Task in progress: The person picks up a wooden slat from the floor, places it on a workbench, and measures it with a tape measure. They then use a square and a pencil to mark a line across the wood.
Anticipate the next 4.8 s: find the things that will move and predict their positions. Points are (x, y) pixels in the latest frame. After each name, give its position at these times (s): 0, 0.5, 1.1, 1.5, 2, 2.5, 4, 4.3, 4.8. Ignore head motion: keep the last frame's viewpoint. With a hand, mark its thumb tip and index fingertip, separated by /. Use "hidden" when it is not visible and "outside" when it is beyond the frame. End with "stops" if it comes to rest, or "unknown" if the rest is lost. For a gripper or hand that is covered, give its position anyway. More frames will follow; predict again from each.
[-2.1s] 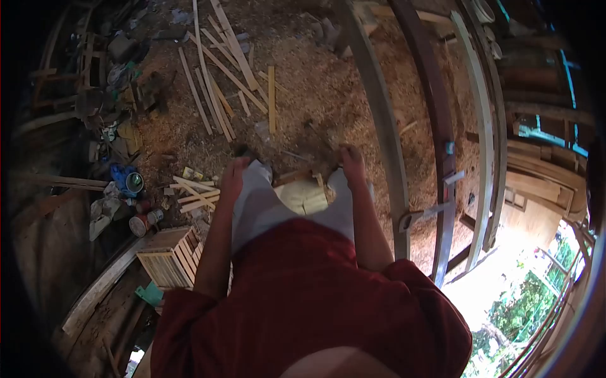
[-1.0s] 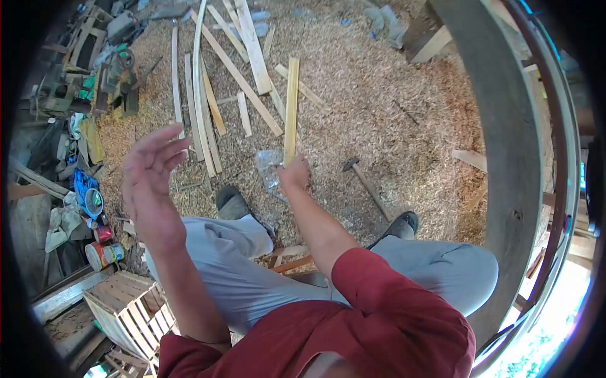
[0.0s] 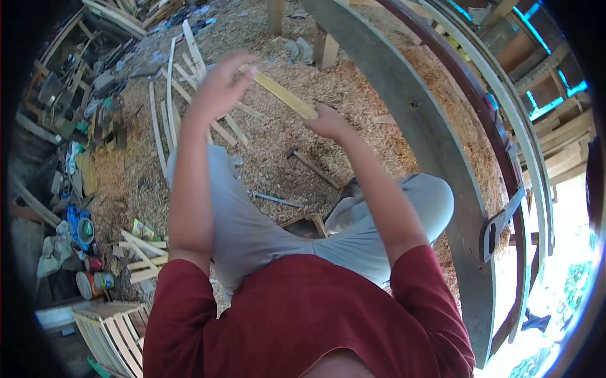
yellowish wooden slat: (282, 93) (257, 113) (259, 103) (270, 102) stops
short wooden slat: (250, 111) (250, 111) (250, 111) (243, 107) (226, 96) stops
long narrow wooden slat: (237, 130) (237, 130) (237, 130) (237, 130) (237, 130) (233, 123) (233, 124) (227, 122) (226, 116)
grayish wooden slat: (167, 125) (167, 125) (167, 125) (167, 125) (167, 125) (167, 125) (174, 142) (179, 140) (179, 137)
long pale wooden strip: (169, 94) (169, 94) (169, 94) (169, 94) (169, 94) (169, 94) (166, 132) stops
left hand: (252, 69)/(253, 57) (150, 145)/(154, 144) (193, 162)/(196, 162) (203, 160)/(206, 161) (202, 156)/(204, 157) (202, 159)/(204, 159) (174, 181)/(170, 178) (180, 175)/(174, 172) (184, 173)/(176, 169)
right hand: (304, 123)/(313, 117) (266, 145)/(277, 140) (266, 128)/(273, 120) (257, 118)/(257, 111) (233, 111)/(238, 105) (226, 138)/(229, 130) (231, 130)/(236, 134) (238, 140)/(237, 148) (238, 136)/(234, 144)

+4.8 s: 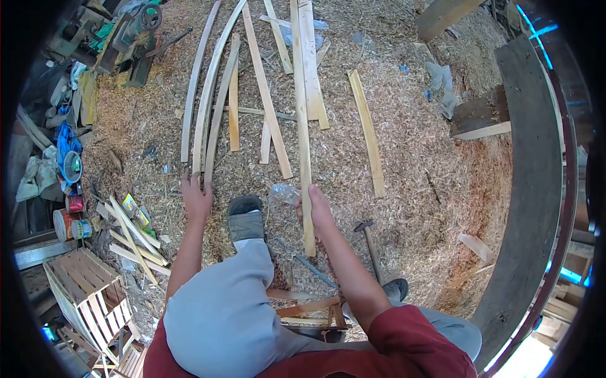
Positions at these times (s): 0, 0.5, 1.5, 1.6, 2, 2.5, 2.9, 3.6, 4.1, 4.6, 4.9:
long narrow wooden slat: (303, 128) (309, 120) (309, 112) (308, 112) (326, 101) (309, 74) stops
wooden slat with angled end: (278, 38) (278, 38) (278, 38) (278, 38) (278, 38) (278, 38) (268, 20) (276, 70) outside hidden hidden
left hand: (207, 182)/(197, 171) (232, 178)/(229, 166) (240, 174)/(240, 165) (240, 173)/(240, 165) (242, 171)/(242, 162) (257, 143)/(257, 135) (242, 127)/(242, 121) (244, 145)/(245, 140) (346, 195)/(371, 170) unknown
right hand: (309, 186)/(298, 190) (311, 192)/(320, 184) (313, 194)/(322, 184) (313, 195)/(322, 184) (324, 175)/(334, 166) (302, 132)/(308, 119) (281, 84)/(283, 75) (308, 147)/(316, 143) (389, 233)/(400, 219) unknown

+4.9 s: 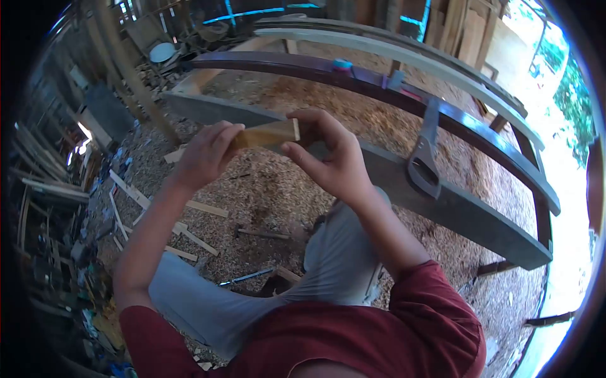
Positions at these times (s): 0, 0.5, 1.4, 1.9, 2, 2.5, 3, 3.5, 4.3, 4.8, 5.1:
wooden slat with angled end: (246, 138) (305, 91) (344, 128) (381, 139) (372, 128) (315, 98) (251, 32) (276, 74) (303, 67) (319, 74) (308, 72)
hand saw: (425, 151) (425, 151) (440, 141) (465, 158) (466, 158) (483, 170) stops
pink and blue tape measure: (342, 65) (342, 65) (342, 65) (342, 65) (342, 65) (342, 65) (342, 65) (340, 66) (360, 89) (351, 105) (338, 117)
left hand: (238, 152)/(239, 126) (295, 105)/(300, 87) (309, 60)/(310, 62) (318, 96)/(325, 101) (305, 95)/(312, 100) (242, 59)/(240, 50) (259, 27)/outside (278, 89)/(277, 78) (304, 76)/(319, 80) (321, 88)/(336, 92) (313, 88)/(327, 90)
right hand: (286, 149)/(293, 119) (366, 145)/(369, 131) (429, 175)/(438, 169) (458, 195)/(466, 185) (462, 196)/(469, 187) (477, 202)/(484, 194) (392, 156)/(399, 141) (335, 66)/(342, 61) (360, 69)/(352, 66) (341, 95)/(346, 72) (332, 110)/(327, 75)

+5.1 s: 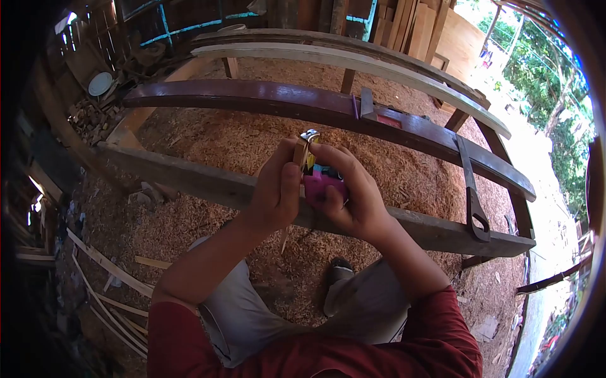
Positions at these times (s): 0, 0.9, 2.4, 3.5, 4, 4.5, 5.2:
wooden slat with angled end: (298, 165) (290, 211) (215, 183) (271, 177) (308, 192) (321, 196) (319, 198)
pink and blue tape measure: (324, 185) (301, 195) (310, 197) (353, 189) (376, 203) (379, 200) (385, 196)
left hand: (292, 162)/(310, 156) (274, 181)/(288, 161) (116, 140)/(128, 133) (163, 140)/(171, 139) (238, 146)/(242, 124) (343, 197)/(343, 183) (346, 201)/(363, 194)
right hand: (324, 193)/(315, 143) (305, 209)/(285, 163) (305, 214)/(290, 197) (355, 198)/(348, 186) (378, 213)/(371, 201) (378, 214)/(372, 191) (384, 208)/(378, 187)

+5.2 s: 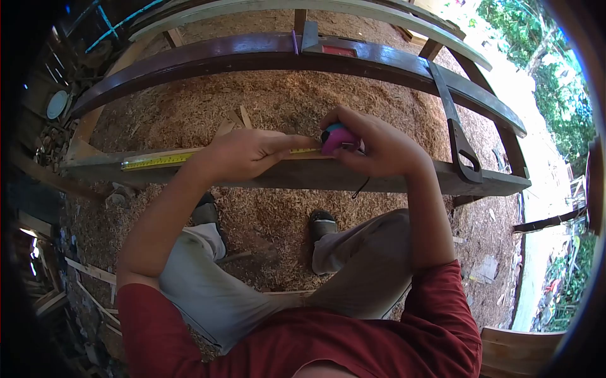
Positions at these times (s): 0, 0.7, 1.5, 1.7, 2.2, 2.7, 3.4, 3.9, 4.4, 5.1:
wooden slat with angled end: (256, 156) (245, 152) (242, 156) (244, 156) (248, 155) (241, 158) (228, 157) (180, 232) (193, 232) (224, 225)
pink and blue tape measure: (339, 139) (339, 141) (339, 141) (339, 141) (339, 141) (339, 141) (341, 140) (239, 231) (248, 239) (266, 215)
purple pencil: (294, 43) (293, 35) (344, 60) (372, 101) hidden hidden (279, 183) stops
left hand: (288, 153)/(311, 141) (275, 158)/(310, 143) (282, 155)/(313, 145) (282, 155)/(314, 143) (279, 157)/(313, 144) (282, 160)/(311, 145) (281, 162)/(294, 151) (193, 235)/(209, 232) (213, 237)/(235, 238) (246, 225)/(256, 220)
right hand: (338, 156)/(326, 129) (302, 55)/(292, 42) (344, 62)/(353, 68) (373, 103)/(371, 95) (371, 113)/(363, 105) (302, 212)/(298, 208) (274, 232)/(277, 227) (278, 232)/(283, 228) (281, 225)/(285, 220) (278, 211)/(284, 201)

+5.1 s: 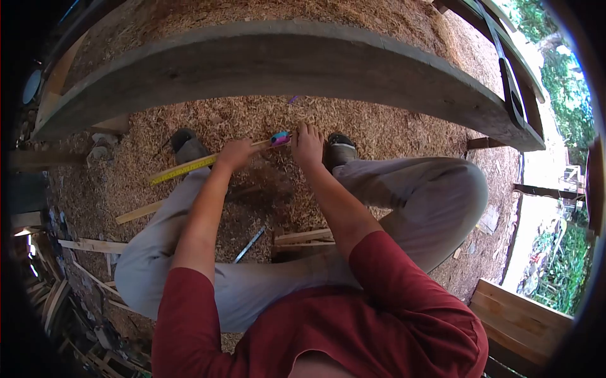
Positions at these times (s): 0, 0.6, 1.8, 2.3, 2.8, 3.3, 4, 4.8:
wooden slat with angled end: (227, 156) (226, 162) (225, 162) (222, 164) (182, 161) (127, 201) (323, 7) (303, 21)
pink and blue tape measure: (279, 139) (273, 133) (274, 138) (270, 140) (261, 168) (259, 155) (424, 23) (435, 33)
purple pencil: (294, 99) hidden hidden (303, 108) (326, 119) (391, 112) (535, 48) (472, 43)
left hand: (254, 153)/(266, 147) (254, 154)/(265, 141) (249, 157)/(260, 145) (247, 159)/(260, 148) (223, 174)/(247, 170) (175, 200)/(213, 182) (354, 31)/(399, 22) (371, 46)/(389, 35)
right hand: (295, 133)/(301, 122) (281, 117)/(292, 103) (282, 120)/(292, 101) (291, 126)/(293, 119) (327, 129)/(333, 127) (390, 145)/(383, 137) (490, 20)/(493, 17) (428, 34)/(437, 16)

